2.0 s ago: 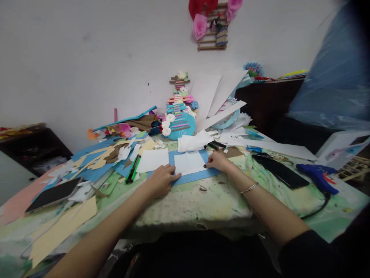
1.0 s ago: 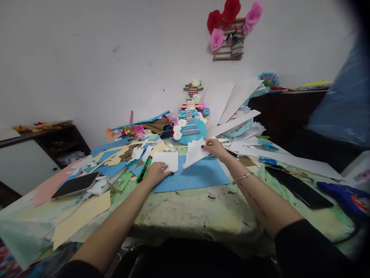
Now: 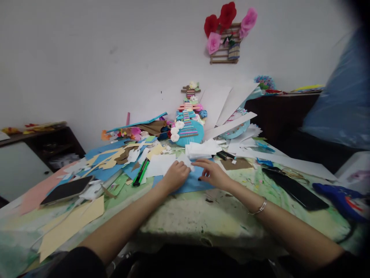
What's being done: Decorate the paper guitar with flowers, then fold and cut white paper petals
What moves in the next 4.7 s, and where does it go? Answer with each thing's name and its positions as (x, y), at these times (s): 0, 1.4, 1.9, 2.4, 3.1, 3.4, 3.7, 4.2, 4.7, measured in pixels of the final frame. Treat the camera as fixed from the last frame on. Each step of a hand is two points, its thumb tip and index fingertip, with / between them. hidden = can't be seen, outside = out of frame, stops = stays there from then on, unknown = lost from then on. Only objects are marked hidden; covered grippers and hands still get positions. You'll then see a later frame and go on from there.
white paper square with folded edge: (180, 164) (192, 172) stops
left hand: (188, 172)/(188, 173) (181, 183)/(181, 183) (182, 185)/(181, 185) (181, 184)/(177, 186) (179, 185)/(178, 184) (180, 183)/(179, 184) (179, 184)/(178, 184) (179, 185)/(197, 184) (182, 185)/(190, 186)
right hand: (201, 178)/(193, 166) (209, 180)/(208, 180) (208, 177)/(209, 179) (208, 177)/(210, 179) (207, 178)/(211, 181) (207, 177)/(211, 180) (207, 177)/(211, 180) (209, 177)/(206, 174) (208, 176)/(203, 177)

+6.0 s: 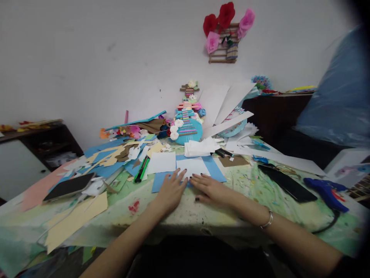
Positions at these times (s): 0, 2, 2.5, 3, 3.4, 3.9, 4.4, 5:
white paper square with folded edge: (192, 168) (190, 171) (200, 145) stops
white paper square with folded edge: (161, 162) (161, 162) (161, 162) (162, 161) (174, 164) (193, 167) stops
right hand: (198, 195)/(190, 180) (200, 165)/(200, 166) (210, 138)/(211, 138) (217, 136)/(216, 132) (202, 172)/(194, 161) (206, 173)/(203, 174) (206, 175)/(207, 176) (206, 175)/(208, 176)

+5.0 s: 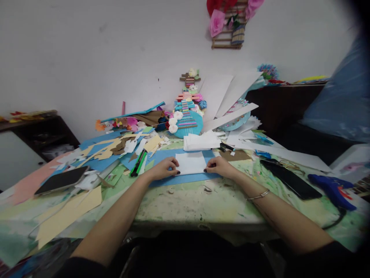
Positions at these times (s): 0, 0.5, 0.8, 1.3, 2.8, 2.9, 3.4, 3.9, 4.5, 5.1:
left hand: (180, 172)/(175, 175) (179, 172)/(175, 174) (179, 171)/(175, 175) (178, 172)/(177, 172) (185, 181)/(192, 174) (187, 180)/(196, 173) (189, 181)/(199, 173) (187, 181)/(193, 173) (176, 181)/(181, 181) (173, 180)/(176, 183)
right hand: (205, 170)/(208, 171) (205, 169)/(208, 172) (205, 169)/(209, 172) (206, 170)/(208, 171) (206, 174)/(203, 176) (207, 173)/(203, 176) (213, 175)/(207, 176) (208, 176)/(201, 172) (206, 177)/(201, 177) (207, 178)/(205, 179)

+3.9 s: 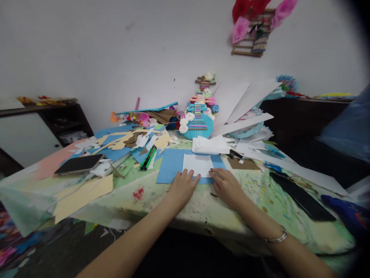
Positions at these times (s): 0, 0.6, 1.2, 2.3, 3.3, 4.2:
white paper square with folded edge: (198, 165) (198, 166) (198, 166) (198, 166) (200, 161) (194, 174)
left hand: (194, 182)/(200, 176) (184, 181)/(188, 182) (180, 179)/(183, 182) (197, 162)/(194, 156) unknown
right hand: (215, 181)/(209, 176) (213, 182)/(208, 181) (214, 182)/(211, 184) (207, 169)/(209, 159) (213, 161)/(210, 154) (208, 167)/(208, 164)

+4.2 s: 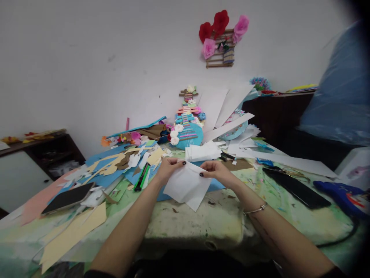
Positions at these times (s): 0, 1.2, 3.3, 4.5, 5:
white paper square with folded edge: (188, 185) (192, 197) (185, 190) stops
left hand: (186, 162)/(184, 166) (190, 176)/(189, 177) (185, 174)/(184, 173) (187, 175)/(186, 175) (190, 172)/(185, 177)
right hand: (200, 175)/(200, 172) (201, 178)/(203, 179) unknown

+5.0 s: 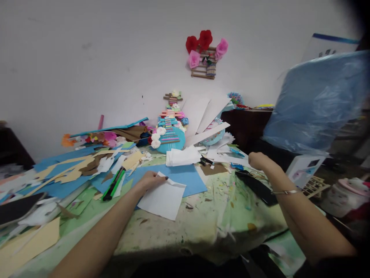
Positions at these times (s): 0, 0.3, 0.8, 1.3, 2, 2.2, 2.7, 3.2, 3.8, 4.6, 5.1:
white paper square with folded edge: (164, 196) (164, 196) (162, 192) (155, 180) (159, 179) (160, 182) (163, 185) (163, 187) (163, 188) (161, 189) (160, 190)
gold-handled scissors: (258, 175) (254, 171) (248, 165) (187, 171) (183, 190) stops
left hand: (170, 177)/(165, 182) (169, 179)/(164, 182) (165, 175)/(161, 173) (159, 164)/(160, 160) (159, 162)/(155, 162) (161, 165)/(157, 165) (167, 179)/(157, 171) (169, 181)/(158, 174) (170, 182)/(167, 175) (168, 183)/(167, 172) (163, 178)/(164, 168)

